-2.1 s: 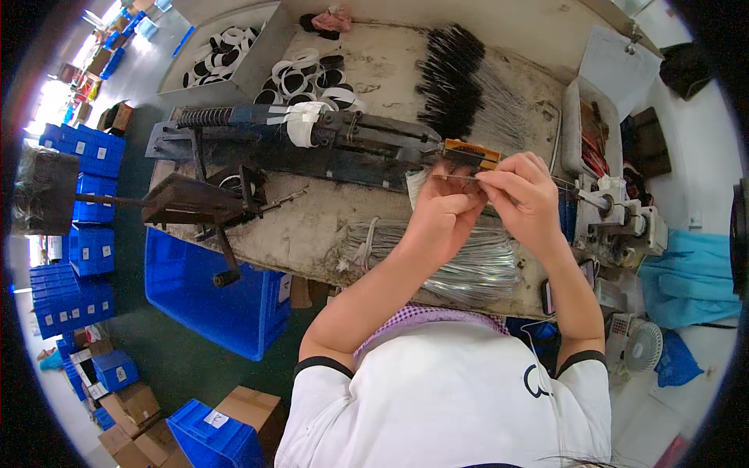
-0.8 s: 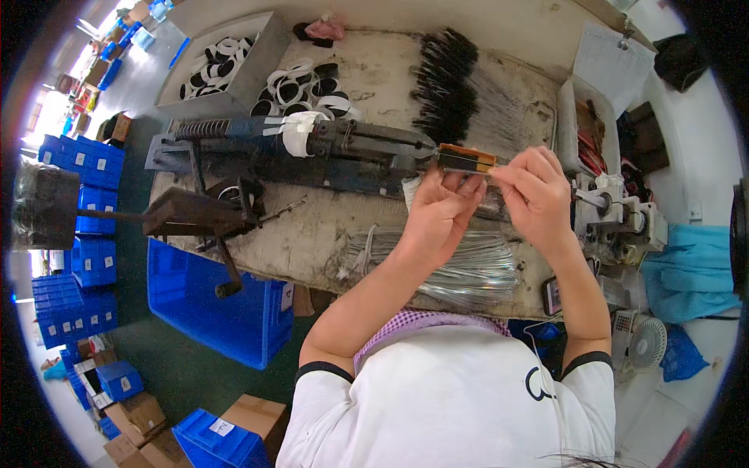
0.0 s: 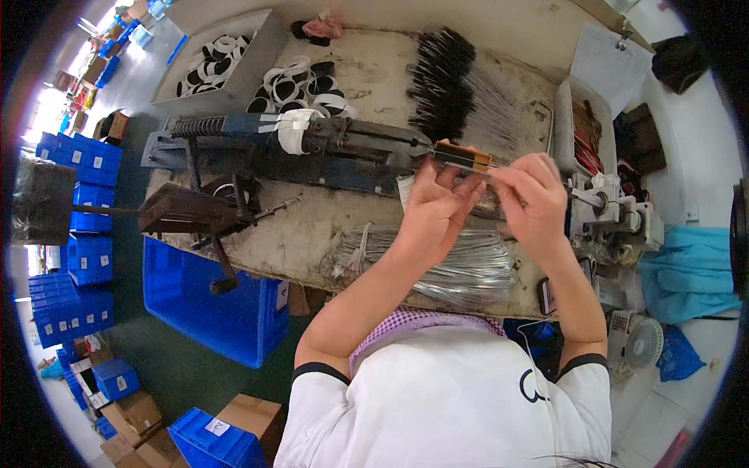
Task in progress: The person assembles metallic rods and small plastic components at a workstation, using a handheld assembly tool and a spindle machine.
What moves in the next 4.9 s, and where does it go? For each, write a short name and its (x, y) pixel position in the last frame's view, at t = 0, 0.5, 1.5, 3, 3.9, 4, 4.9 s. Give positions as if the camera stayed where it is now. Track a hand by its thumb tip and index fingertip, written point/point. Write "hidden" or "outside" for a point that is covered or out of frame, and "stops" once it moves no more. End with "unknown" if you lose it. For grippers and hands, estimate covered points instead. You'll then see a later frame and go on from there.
orange bristle holder block: (462, 157) (463, 156) (463, 156) (461, 160) (474, 187) stops
flat metal comb: (470, 170) (490, 168) (473, 163) (499, 230) (504, 279) (504, 280) hidden
left hand: (470, 194)/(452, 142) (468, 192)/(450, 145) (468, 192)/(452, 145) (464, 192)/(459, 154) (226, 282)/(187, 312) (212, 277)/(176, 306) (392, 250)/(363, 214)
right hand: (500, 178)/(500, 171) (517, 180)/(516, 174) (500, 175)/(499, 168) (518, 213)/(513, 190) (519, 289)/(517, 281) (518, 288)/(516, 280) (645, 258)/(646, 255)

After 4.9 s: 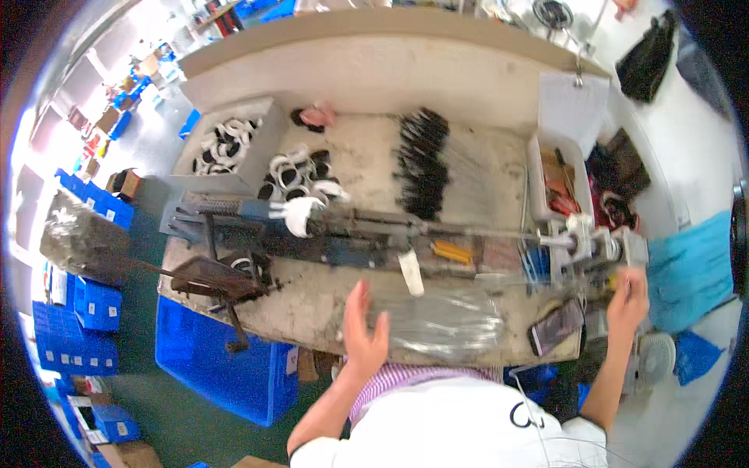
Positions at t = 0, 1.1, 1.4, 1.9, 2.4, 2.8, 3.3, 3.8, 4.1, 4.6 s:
orange bristle holder block: (452, 252) (452, 252) (452, 252) (452, 252) (452, 252) (452, 252) (460, 252) (479, 267) (512, 216) (502, 212)
flat metal comb: hidden (485, 231) (465, 231) (434, 232) (432, 228) (458, 302) (473, 252) (507, 226) (529, 208) (522, 209)
white wrapped clamp handle: (411, 271) (411, 271) (411, 271) (411, 271) (399, 269) stops
tuft of black bristles: hidden hidden hidden hidden hidden hidden (287, 281) (306, 283) (471, 230) (456, 224)
left hand: (385, 315)/(359, 285) (445, 226)/(428, 200) (441, 214)/(460, 220) (426, 259)/(438, 255) (415, 271)/(399, 257) (325, 286)/(329, 285) (287, 285)/(300, 287) (310, 289)/(322, 291) (474, 241)/(480, 245) (460, 229)/(466, 236)
right hand: (624, 279)/(624, 276) (506, 220)/(502, 211) (544, 228)/(538, 221) (431, 236)/(429, 229) (426, 230)/(424, 227) (454, 304)/(434, 282) (474, 262)/(469, 248) (499, 260)/(497, 257) (524, 214)/(522, 213) (511, 214)/(512, 221)

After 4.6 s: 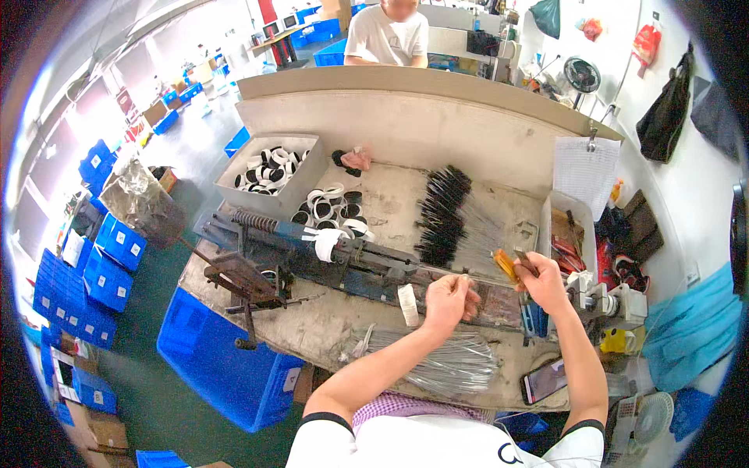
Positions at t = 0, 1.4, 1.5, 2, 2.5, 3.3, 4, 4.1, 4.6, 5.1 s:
orange bristle holder block: (507, 264) (445, 273) stops
flat metal comb: (525, 262) (516, 263) (485, 270) (462, 275) (449, 275) (452, 275) (454, 275) (455, 275) (449, 275) (443, 278)
tuft of black bristles: (465, 271) (444, 274) stops
left hand: (467, 276)/(472, 284) (451, 300)/(452, 277) (451, 298)/(451, 275) (453, 300)/(446, 266) stops
right hand: (514, 267)/(515, 273) (518, 270)/(515, 271) (499, 278)/(501, 274) (480, 281)/(479, 276) (473, 284)/(468, 278) (456, 296)/(449, 289) (475, 282)/(472, 276) (476, 282)/(472, 276) (471, 282)/(466, 275) (463, 292)/(458, 287)

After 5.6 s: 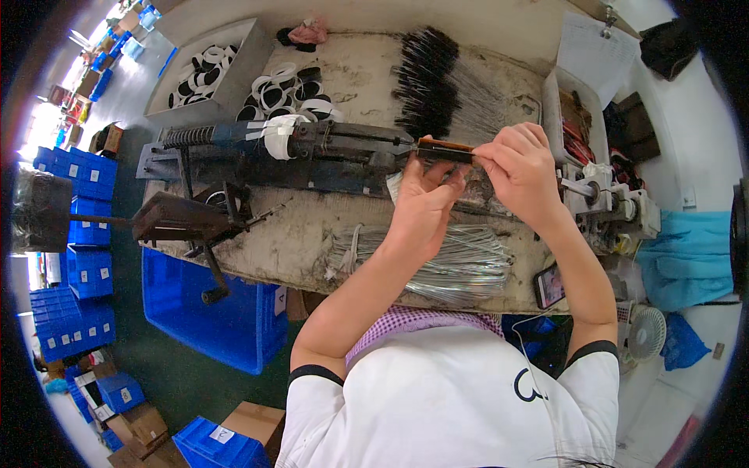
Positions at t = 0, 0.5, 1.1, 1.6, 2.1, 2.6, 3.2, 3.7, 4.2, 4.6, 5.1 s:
orange bristle holder block: (445, 151) (443, 155) (444, 156) (446, 161) (471, 187) stops
flat metal comb: (459, 152) (491, 158) (476, 195) (517, 242) (497, 256) (594, 241) (543, 155) (489, 94) (479, 125) (468, 158) (439, 145)
white wrapped clamp handle: (393, 187) (393, 187) (393, 187) (393, 187) (393, 187) (393, 187) (393, 187) (393, 187) (393, 187) (393, 187) (350, 176)
black metal crank handle: (214, 295) (214, 295) (214, 295) (214, 295) (214, 295) (174, 308) (207, 299) stops
folded metal wire rod: (484, 162) (484, 162) (484, 162) (484, 162) (484, 162) (484, 162) (455, 77) hidden hidden hidden hidden
tuft of black bristles: (442, 154) (442, 157) (443, 159) (453, 153) (453, 153) (453, 153) (410, 42) hidden hidden hidden hidden
left hand: (459, 184)/(436, 141) (460, 188)/(435, 143) (453, 188)/(441, 148) (459, 186)/(450, 160) (372, 268)/(363, 240) (177, 290)/(163, 304) (458, 188)/(458, 221) (486, 259)/(492, 207) (449, 133)/(463, 143) (433, 155)/(449, 155) (346, 173)/(373, 178)
right hand: (485, 158)/(486, 157) (501, 160)/(497, 142) (502, 184)/(491, 166) (525, 254)/(525, 240) (514, 268)/(512, 257) (610, 259)/(607, 246) (515, 141)/(515, 135) (483, 106)/(480, 102) (573, 174)/(565, 162) (457, 160)/(454, 151) (431, 154)/(430, 149)

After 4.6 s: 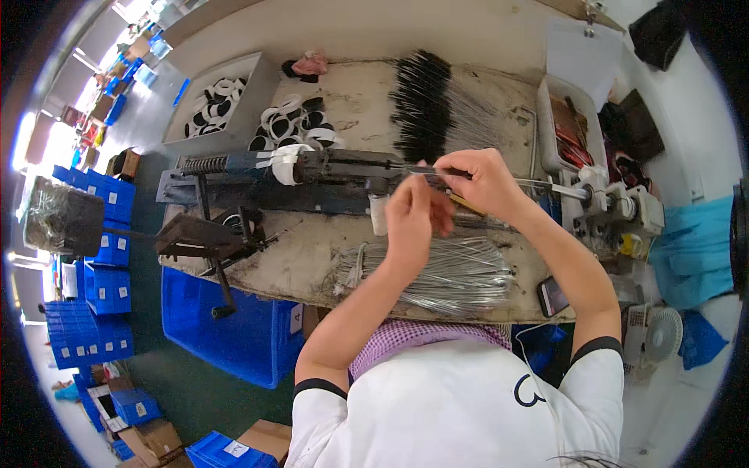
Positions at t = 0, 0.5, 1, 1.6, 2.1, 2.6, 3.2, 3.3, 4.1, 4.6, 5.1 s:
orange bristle holder block: (467, 204) (467, 204) (467, 204) (472, 206) (480, 225) (516, 162) (440, 170) (443, 171) (435, 171) stops
flat metal comb: (456, 172) (429, 162) (456, 208) (491, 205) (477, 213) (529, 156) (443, 149) (448, 149) (493, 163) (443, 179) (461, 173)
white wrapped clamp handle: (379, 214) (339, 195) (389, 220) (387, 213) stops
left hand: (422, 173)/(439, 171) (344, 194)/(367, 197) (402, 243)/(387, 215) (273, 247)/(286, 248) (309, 246)/(323, 246) (507, 185)/(513, 197) (430, 170)/(441, 183) (430, 170)/(441, 187) (447, 208)/(443, 175) (445, 202)/(429, 158) (444, 193)/(430, 161)
right hand: (446, 175)/(442, 167) (422, 171)/(421, 167) (462, 198)/(447, 186) (487, 206)/(485, 199) (502, 227)/(495, 216) (525, 162)/(525, 161) (452, 163)/(456, 168) (455, 161)/(460, 169) (508, 170)/(510, 157) (471, 185)/(468, 179) (490, 179)/(489, 174)

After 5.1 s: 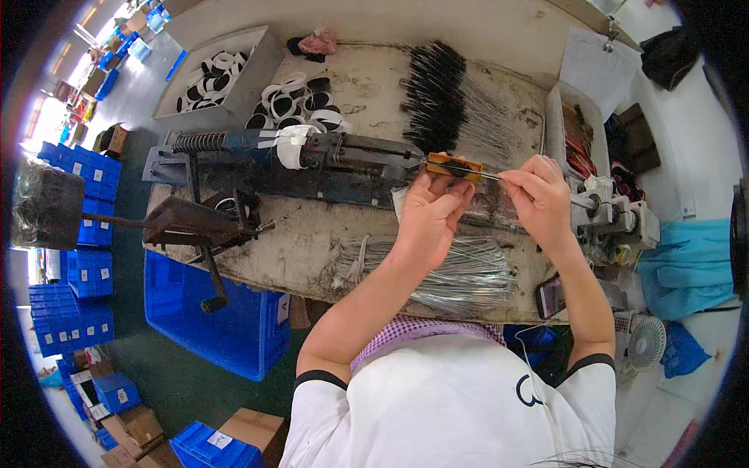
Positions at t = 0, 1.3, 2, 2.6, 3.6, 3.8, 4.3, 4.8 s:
orange bristle holder block: (454, 167) (452, 164) (474, 139) (482, 210) (496, 203) (496, 203) (499, 203) (534, 154)
flat metal comb: (481, 173) (473, 148) (507, 150) (482, 218) (512, 206) (513, 203) (516, 200) (554, 144)
black metal crank handle: (214, 304) (214, 304) (214, 304) (214, 304) (227, 290) (225, 296) stops
left hand: (461, 192)/(449, 157) (440, 168)/(450, 157) (442, 156)/(460, 159) (281, 275)/(264, 259) (241, 279)/(209, 283) (288, 265)/(262, 254) (273, 224)/(286, 229) (493, 191)/(499, 196)
right hand: (509, 183)/(509, 178) (477, 163)/(480, 151) (501, 163)/(503, 152) (495, 227)/(498, 220) (514, 214)/(517, 207) (513, 214)/(516, 210) (515, 209)/(526, 211) (547, 159)/(548, 154)

